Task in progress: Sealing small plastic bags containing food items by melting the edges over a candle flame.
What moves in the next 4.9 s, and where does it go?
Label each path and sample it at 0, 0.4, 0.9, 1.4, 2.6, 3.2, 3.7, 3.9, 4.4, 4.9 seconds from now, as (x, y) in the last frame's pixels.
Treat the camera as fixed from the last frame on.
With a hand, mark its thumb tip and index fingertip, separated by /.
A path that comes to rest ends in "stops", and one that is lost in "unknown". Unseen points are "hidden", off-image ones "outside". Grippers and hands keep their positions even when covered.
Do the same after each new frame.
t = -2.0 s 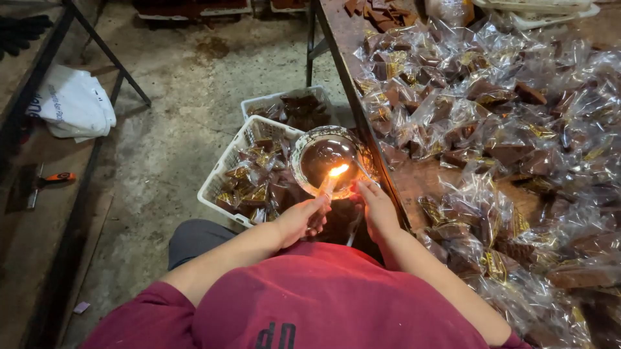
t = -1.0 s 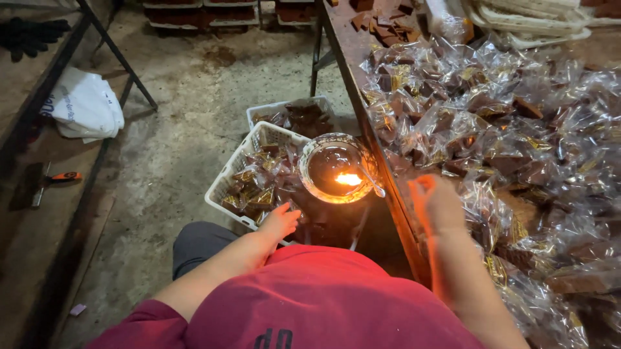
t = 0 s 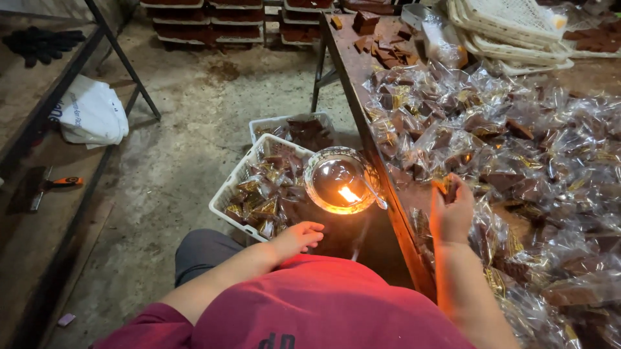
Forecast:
clear bag of brown sweets: (445, 187) (335, 232) (335, 236) (340, 244) (328, 216) (337, 230) (331, 226) (334, 239) (280, 168) hidden
left hand: (322, 236)/(321, 228) (331, 241)/(328, 223) (334, 231)/(328, 230) (340, 237)/(337, 230) (335, 208)/(336, 225) (339, 234)/(338, 230) (331, 227)/(322, 207) (339, 240)/(334, 220) (275, 186)/(267, 178) (272, 248)/(263, 262)
right hand: (437, 192)/(453, 178) (331, 246)/(340, 207) (350, 213)/(351, 198) (337, 223)/(337, 229) (379, 194)/(372, 196) (347, 211)/(349, 214) (340, 226)/(346, 228) (339, 229)/(347, 236) (339, 218)/(341, 223) (345, 222)/(344, 224)

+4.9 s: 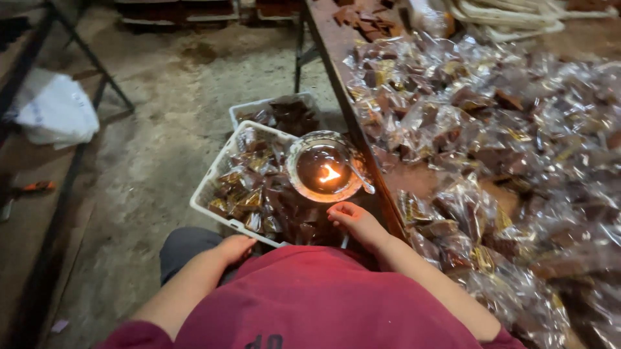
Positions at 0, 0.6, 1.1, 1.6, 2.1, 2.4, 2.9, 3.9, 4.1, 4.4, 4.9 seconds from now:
clear bag of brown sweets: hidden hidden hidden hidden hidden (468, 178) (458, 169) (309, 226) (314, 225) (307, 225) (316, 227)
left hand: (258, 241)/(250, 256) (252, 239)/(249, 246) (253, 238)/(247, 248) (248, 237)/(244, 246) (245, 235)/(242, 243) (240, 237)/(240, 249) (249, 254)/(239, 258) (307, 219)/(303, 212) (304, 214)/(300, 216) (297, 209)/(290, 203) (327, 243)/(324, 222)
right hand: (329, 211)/(329, 213) (437, 232)/(465, 207) (437, 275)/(466, 247) (425, 210)/(465, 194) (418, 192)/(436, 202) (458, 172)/(454, 189) (454, 171)/(469, 167) (318, 219)/(324, 183) (326, 197)/(325, 192) (322, 212)/(329, 219) (319, 218)/(314, 211)

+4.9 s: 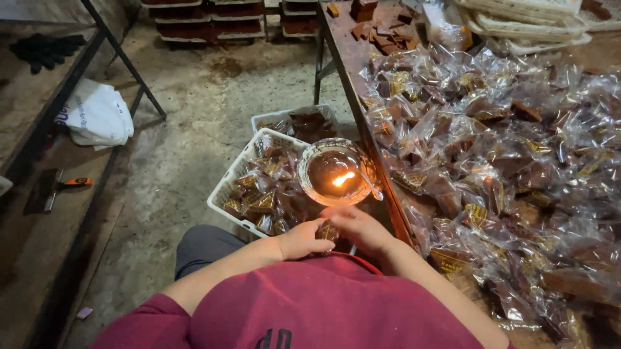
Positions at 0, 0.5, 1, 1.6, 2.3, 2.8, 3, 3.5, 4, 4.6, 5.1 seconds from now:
clear bag of brown sweets: (327, 231) (326, 207) (333, 211) (325, 223) (271, 169) hidden hidden hidden hidden hidden hidden
clear bag of brown sweets: hidden hidden hidden hidden hidden hidden hidden hidden (366, 196) (325, 240) (329, 236)
left hand: (337, 247)/(335, 227) (328, 207)/(329, 214) (332, 215)/(334, 219) (321, 223)/(316, 201) (271, 185)/(255, 174) (265, 217)/(267, 220) (251, 225)/(255, 230) (252, 225)/(255, 231) (306, 212)/(319, 208) (320, 226)/(322, 219) (313, 222)/(315, 219)
right hand: (330, 220)/(325, 214) (382, 185)/(372, 186) (346, 196)/(342, 201) (333, 211)/(335, 213) (333, 211)/(338, 222) (332, 223)/(338, 230) (338, 225)/(340, 228) (439, 206)/(463, 182) (377, 198)/(376, 193) (329, 238)/(327, 233) (407, 187)/(410, 183)

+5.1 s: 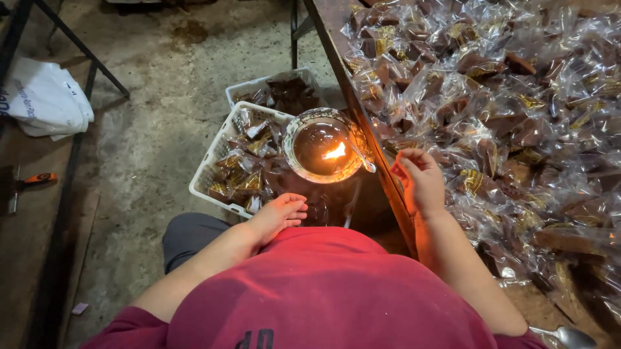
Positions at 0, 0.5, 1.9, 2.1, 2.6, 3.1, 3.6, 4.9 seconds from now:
clear bag of brown sweets: (323, 209) (323, 209) (323, 209) (325, 214) (341, 186) (304, 204) (307, 200) (312, 217)
left hand: (302, 202)/(303, 198) (280, 217)/(277, 216) (230, 233)/(232, 235) (230, 234)/(231, 235) (303, 216)/(311, 202) (305, 205)/(295, 183) (302, 202)/(295, 184) (302, 204)/(300, 205)
right hand: (399, 158)/(401, 153) (338, 227)/(337, 217) (325, 235)/(326, 218) (317, 229)/(321, 212) (338, 198)/(341, 174) (321, 210)/(324, 204) (317, 203)/(322, 174) (313, 211)/(330, 165)

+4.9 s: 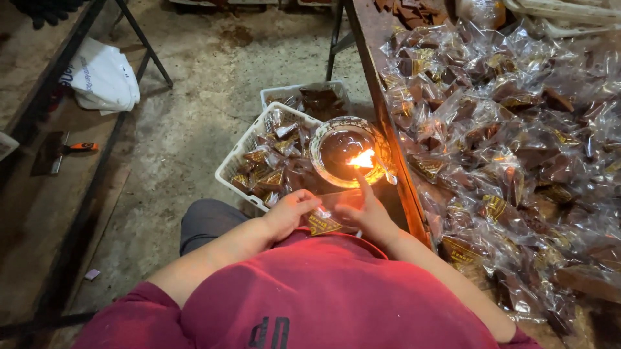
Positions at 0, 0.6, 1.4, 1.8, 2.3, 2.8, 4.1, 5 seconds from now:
clear bag of brown sweets: (328, 215) (332, 213) (337, 191) (344, 195) (323, 212) hidden hidden hidden
left hand: (320, 203)/(318, 204) (330, 216)/(330, 203) (338, 187)/(341, 196) (339, 198)/(340, 206) (328, 200)/(326, 190) (295, 188)/(288, 173) (317, 185)/(321, 159) (301, 211)/(308, 198)
right hand: (331, 209)/(353, 169) (336, 203)/(336, 210) (372, 178)/(367, 177) (350, 184)/(347, 189) (342, 195)/(345, 207) (416, 176)/(430, 166) (403, 200)/(416, 181) (401, 200)/(417, 181)

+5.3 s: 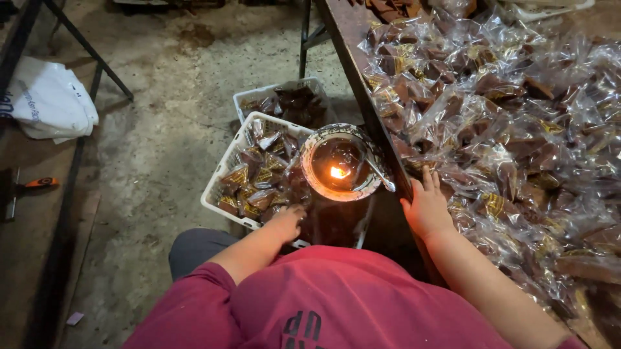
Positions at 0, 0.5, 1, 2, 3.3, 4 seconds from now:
white plastic basket of bagged sweets: (288, 181) (288, 181) (288, 181) (285, 183) (298, 188) (299, 190)
left hand: (300, 229)/(305, 215) (332, 231)/(336, 221) (284, 211)/(286, 194) (237, 209)/(231, 203) (289, 242)/(284, 235) (283, 240)/(276, 227)

